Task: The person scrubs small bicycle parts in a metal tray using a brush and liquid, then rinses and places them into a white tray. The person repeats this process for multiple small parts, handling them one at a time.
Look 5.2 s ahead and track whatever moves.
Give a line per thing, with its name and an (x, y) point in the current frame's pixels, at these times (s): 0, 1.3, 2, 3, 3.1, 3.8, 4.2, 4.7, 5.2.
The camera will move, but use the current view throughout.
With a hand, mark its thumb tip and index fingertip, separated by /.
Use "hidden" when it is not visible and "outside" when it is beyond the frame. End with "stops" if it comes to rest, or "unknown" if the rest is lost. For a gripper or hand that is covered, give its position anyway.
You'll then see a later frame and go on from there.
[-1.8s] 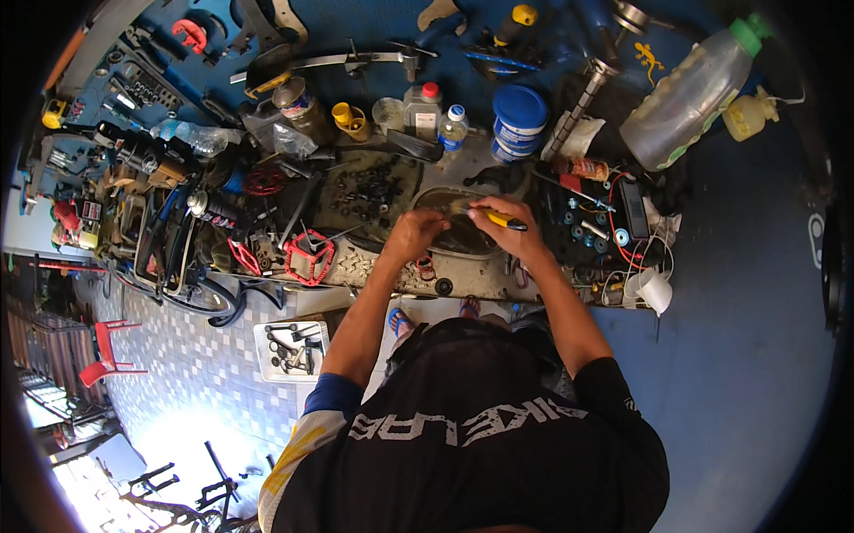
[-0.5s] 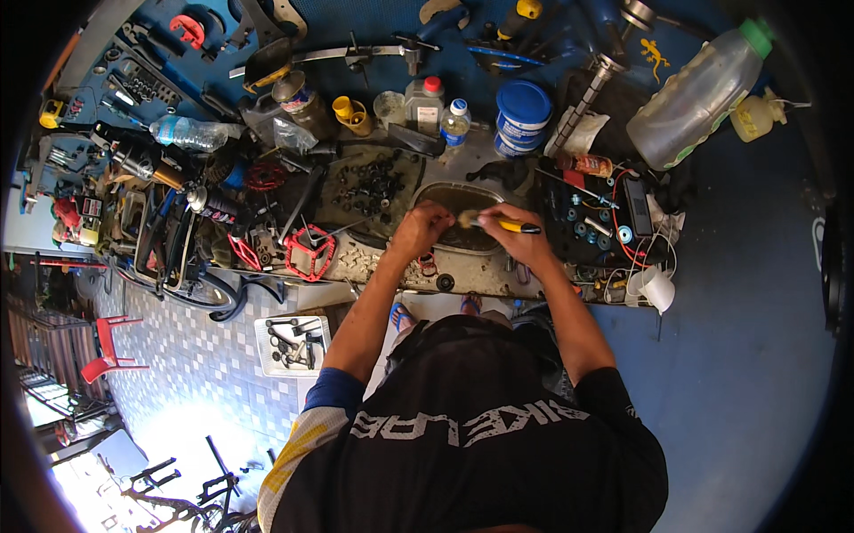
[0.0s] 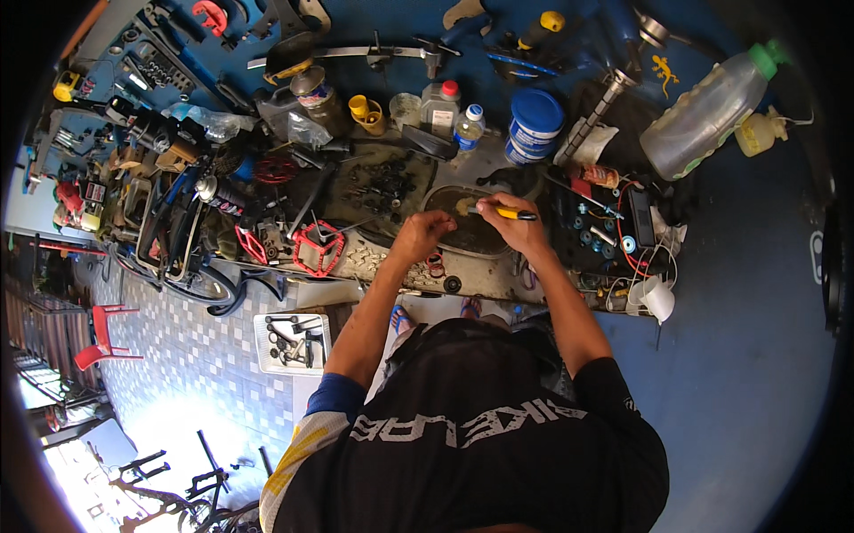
yellow-handled brush: (499, 211) (508, 219) (494, 232) (497, 220) (498, 219) (497, 231) (493, 239) stops
small metal ring: (448, 224) (462, 210) (453, 214) (449, 217) (449, 217) (445, 207) (417, 255) (381, 318) (348, 377)
left hand: (451, 226)/(449, 220) (463, 205)/(465, 194) (452, 204)/(450, 199) (450, 215)/(453, 202) (449, 213)/(453, 201) (447, 203)/(452, 192) (462, 201)/(458, 194) (463, 219)/(458, 218) (340, 370)/(343, 368)
right hand: (476, 210)/(478, 209) (491, 218)/(492, 207) (482, 238)/(476, 219) (476, 219)/(477, 204) (476, 217)/(476, 204) (484, 223)/(486, 217) (517, 244)/(515, 220) (532, 284)/(529, 269) (397, 324)/(392, 309)

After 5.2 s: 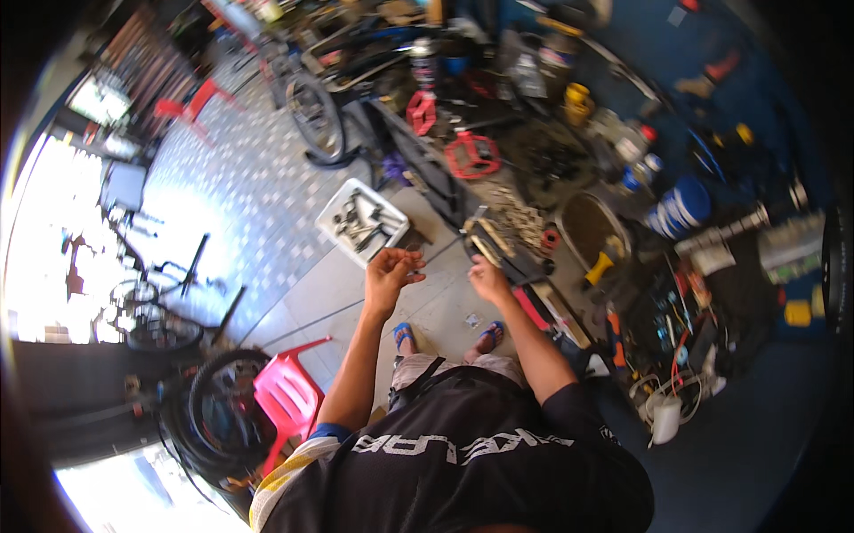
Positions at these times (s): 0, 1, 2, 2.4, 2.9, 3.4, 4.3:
air blow gun with hose: hidden (274, 301) (243, 297) (271, 300) (430, 315) (460, 294) (553, 299)
small metal ring: (408, 266) (277, 288) (280, 285) (297, 287) (325, 231) (331, 232) hidden
left hand: (408, 255)/(410, 257) (270, 287)/(273, 286) (272, 282)/(275, 279) (290, 284)/(294, 285) (323, 234)/(327, 236) (337, 235)/(334, 235) (548, 204)/(549, 198)
right hand: (468, 271)/(472, 258) (302, 296)/(316, 280) (271, 296)/(284, 291) (302, 303)/(316, 299) (446, 317)/(458, 315) (475, 303)/(488, 294) (527, 307)/(527, 297)

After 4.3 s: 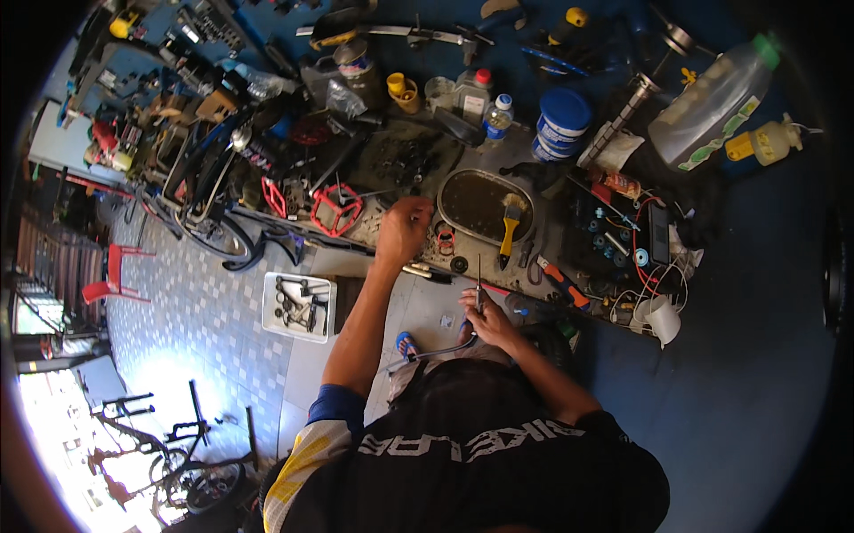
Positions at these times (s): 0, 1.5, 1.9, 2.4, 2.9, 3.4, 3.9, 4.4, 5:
yellow-handled brush: (508, 229) (512, 227) (515, 215) (525, 203) (522, 214) (522, 214) (528, 210) (509, 209) (517, 205)
left hand: (427, 210)/(426, 203) (463, 192)/(470, 184) (465, 192)/(471, 188) (471, 186)/(477, 182) (466, 187)/(471, 183) (467, 189)/(466, 185) (469, 198)/(473, 192) (463, 202)/(474, 186) (464, 184)/(473, 180)
right hand: (468, 305)/(464, 295) (515, 239)/(503, 231) (507, 217)/(518, 208) (504, 193)/(508, 202) (500, 213)/(507, 209) (500, 213)/(505, 207) (508, 212)/(516, 205) (498, 204)/(502, 201) (501, 197)/(500, 209)

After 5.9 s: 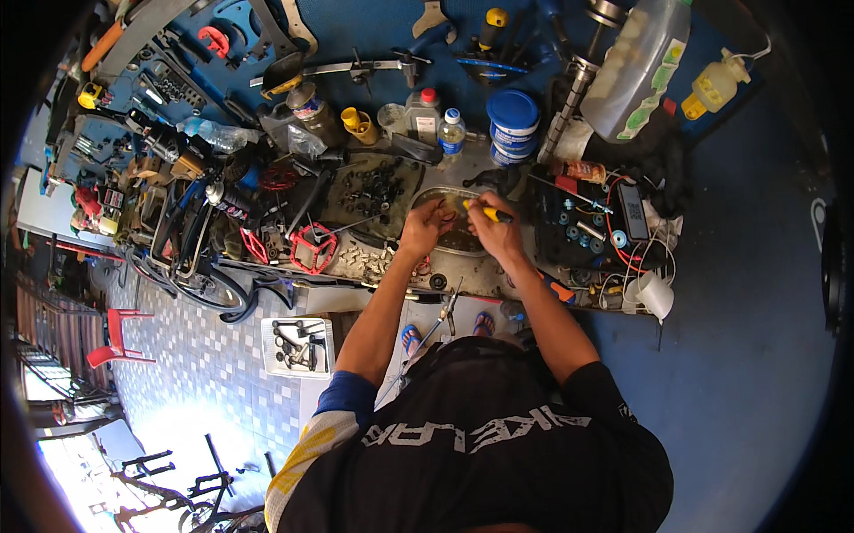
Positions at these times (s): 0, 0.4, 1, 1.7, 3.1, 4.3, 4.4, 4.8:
yellow-handled brush: (483, 211) (476, 230) (491, 227) (499, 208) (494, 232) (480, 228) stops
right hand: (469, 203)/(471, 213) (464, 229)/(468, 226) (477, 229)/(484, 222) (484, 202)/(487, 208) (487, 234)/(494, 227) (468, 229)/(470, 222) stops

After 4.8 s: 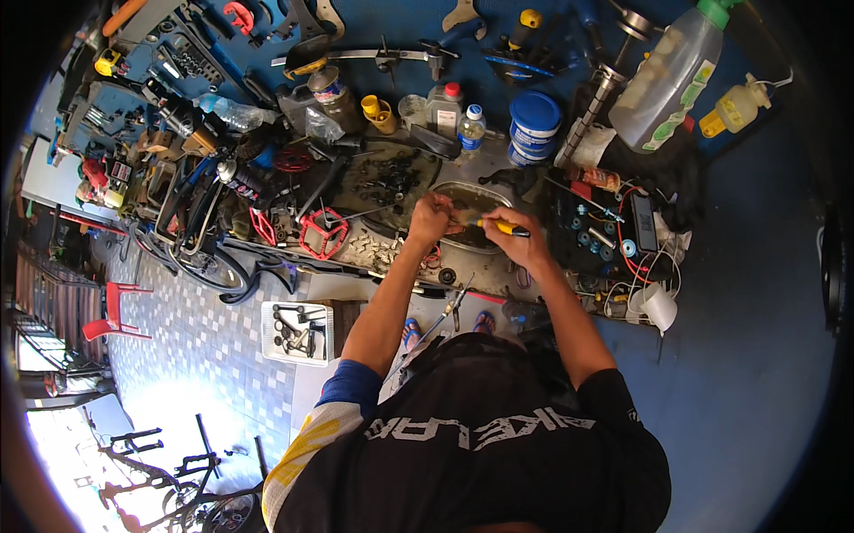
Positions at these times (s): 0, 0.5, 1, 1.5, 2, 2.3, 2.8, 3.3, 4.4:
yellow-handled brush: (496, 224) (498, 209) (506, 224) (510, 216) (495, 206) (492, 220) (502, 232) (486, 209) (504, 234)
thin metal ring: (448, 213) (455, 204) (454, 209) (449, 212) (455, 208) (450, 191) (450, 211) (450, 207) (455, 201)
left hand: (447, 207)/(447, 203) (452, 203)/(456, 196) (448, 201)/(452, 197) (448, 207)/(448, 201) (454, 205)/(459, 198) (447, 193)/(452, 187) (449, 210)/(457, 206) (449, 209)/(453, 196) (462, 197)/(455, 205)
right hand: (485, 224)/(487, 217) (489, 205)/(490, 215) (494, 227)/(497, 221) (498, 222)/(502, 214) (479, 205)/(484, 202) (482, 207)/(484, 218) (494, 234)/(502, 229) (484, 201)/(482, 207) (496, 238)/(501, 230)

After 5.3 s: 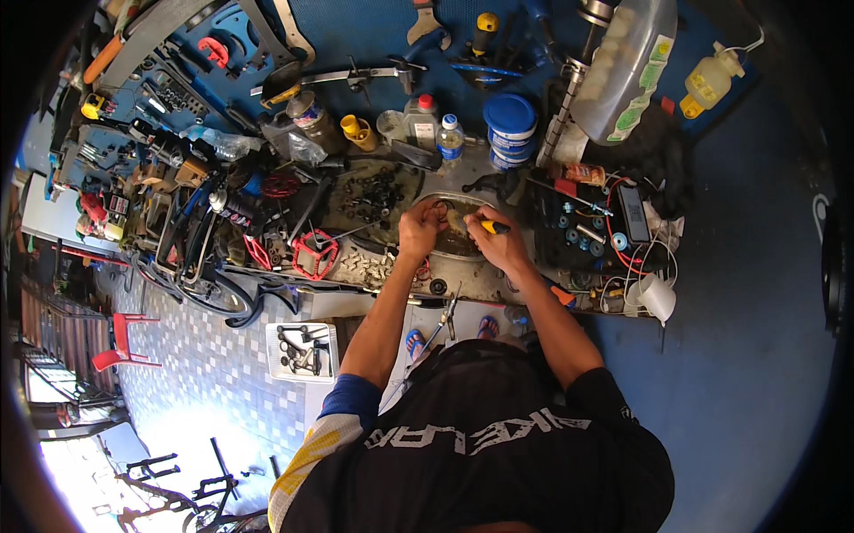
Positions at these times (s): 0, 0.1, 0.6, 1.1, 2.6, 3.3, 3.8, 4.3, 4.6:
yellow-handled brush: (483, 224) (483, 218) (480, 228) (481, 223) (470, 243) stops
air blow gun with hose: (448, 313) (448, 313) (448, 313) (448, 313) (420, 290) (309, 458) (291, 471) (288, 470) (283, 470)
thin metal ring: (439, 211) (440, 210) (437, 213) (437, 214) (309, 439) (290, 453) (295, 453) stops
left hand: (435, 208)/(440, 202) (434, 208)/(440, 202) (431, 211)/(438, 207) (431, 211)/(437, 207) (301, 441)/(306, 438) (286, 456)/(289, 451) (291, 455)/(293, 451) stops
right hand: (467, 216)/(471, 220) (466, 219)/(468, 220) (469, 225)/(470, 219) (474, 227)/(478, 218) (419, 273)/(428, 274) (313, 455)/(318, 442) (295, 471)/(301, 462) (292, 466)/(297, 463) (289, 470)/(294, 463)

